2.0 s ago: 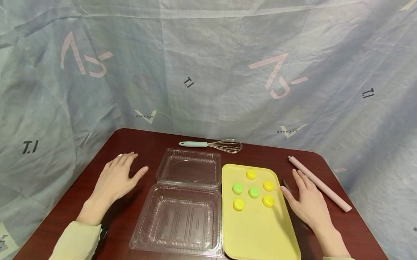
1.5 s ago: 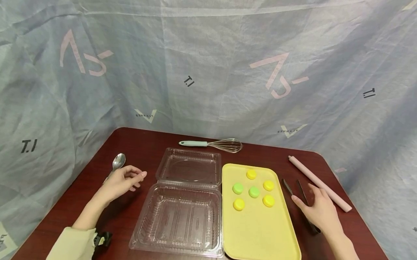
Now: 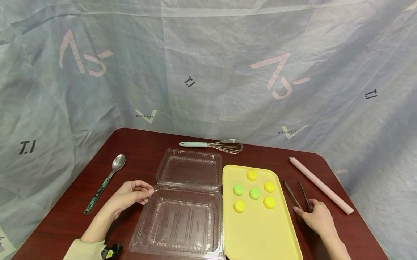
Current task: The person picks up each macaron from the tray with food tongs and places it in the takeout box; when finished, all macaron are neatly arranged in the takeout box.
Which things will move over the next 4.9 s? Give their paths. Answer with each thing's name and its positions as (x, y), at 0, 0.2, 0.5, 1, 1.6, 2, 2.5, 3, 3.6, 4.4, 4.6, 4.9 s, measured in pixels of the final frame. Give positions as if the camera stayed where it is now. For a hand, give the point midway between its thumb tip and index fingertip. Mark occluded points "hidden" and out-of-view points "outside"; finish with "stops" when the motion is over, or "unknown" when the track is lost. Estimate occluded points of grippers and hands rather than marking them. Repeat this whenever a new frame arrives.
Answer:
metal food tongs: (301, 201) (301, 201) (299, 202) (297, 200) (300, 194) (302, 189) (299, 183) (294, 182) (284, 185) (280, 187) stops
right hand: (304, 204) (304, 203) (304, 203) (304, 202) (309, 197) (311, 194) (310, 189) (303, 190) (295, 194) (292, 197) stops

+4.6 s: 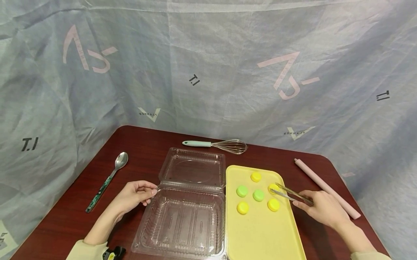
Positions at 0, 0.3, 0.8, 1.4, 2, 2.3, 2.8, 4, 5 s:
metal food tongs: (292, 195) (292, 195) (291, 195) (290, 193) (286, 186) (279, 184) (265, 181) (219, 187) (197, 199)
yellow macaron: (273, 188) (273, 188) (273, 189) (271, 187) (267, 180) (259, 178) (244, 177) (201, 186) (179, 200)
right hand: (297, 200) (297, 200) (297, 200) (295, 197) (290, 193) (285, 191) (271, 190) (227, 189) (204, 200)

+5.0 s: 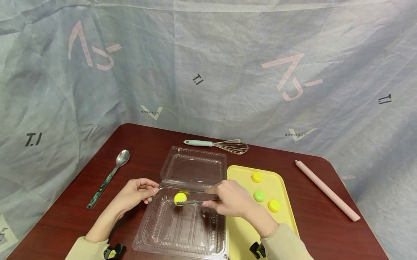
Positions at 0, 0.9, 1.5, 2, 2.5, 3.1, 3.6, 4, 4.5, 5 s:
metal food tongs: (199, 198) (189, 205) (188, 205) (188, 205) (189, 205) (196, 200) (210, 196) (226, 190) (252, 187) (274, 192)
yellow macaron: (180, 199) (172, 206) stops
right hand: (206, 199) (196, 205) (196, 205) (197, 207) (198, 206) (203, 202) (218, 197) (234, 195) (258, 192) (279, 198)

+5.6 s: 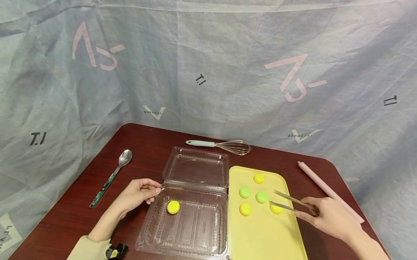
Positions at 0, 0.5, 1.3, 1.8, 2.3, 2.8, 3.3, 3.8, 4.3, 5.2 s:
metal food tongs: (295, 204) (299, 208) (298, 210) (297, 210) (297, 210) (293, 203) (279, 196) (265, 191) (251, 188) (223, 193)
yellow macaron: (276, 207) (276, 207) (276, 207) (276, 207) (276, 207) (272, 199) (259, 193) (245, 189) (232, 187) (204, 194)
right hand: (299, 212) (304, 217) (303, 219) (301, 217) (301, 216) (297, 211) (284, 203) (270, 196) (257, 193) (229, 196)

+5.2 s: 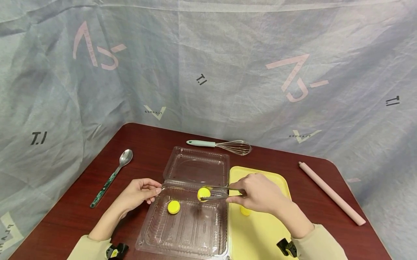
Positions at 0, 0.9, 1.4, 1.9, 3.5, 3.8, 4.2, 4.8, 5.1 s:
metal food tongs: (223, 193) (199, 210) (191, 219) (188, 222) (187, 224) (187, 224) (187, 223) (194, 215) (202, 211)
yellow macaron: (204, 194) (182, 213) (173, 224) (170, 228) stops
right hand: (229, 197) (209, 213) (202, 221) (202, 227) (198, 227) (198, 228) (197, 225) (204, 218) (211, 213)

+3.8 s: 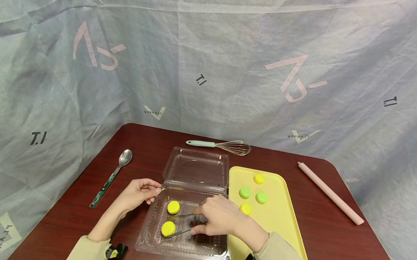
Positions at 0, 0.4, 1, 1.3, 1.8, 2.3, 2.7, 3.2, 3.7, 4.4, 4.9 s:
metal food tongs: (186, 224) (187, 223) (194, 215) (202, 211) (217, 197) (236, 185) (250, 177) (262, 174) (270, 176) (274, 180) (275, 181)
right hand: (198, 227) (196, 225) (204, 218) (210, 213) (224, 201) (242, 190) (254, 181) (266, 179) (275, 180) (280, 185) (280, 185)

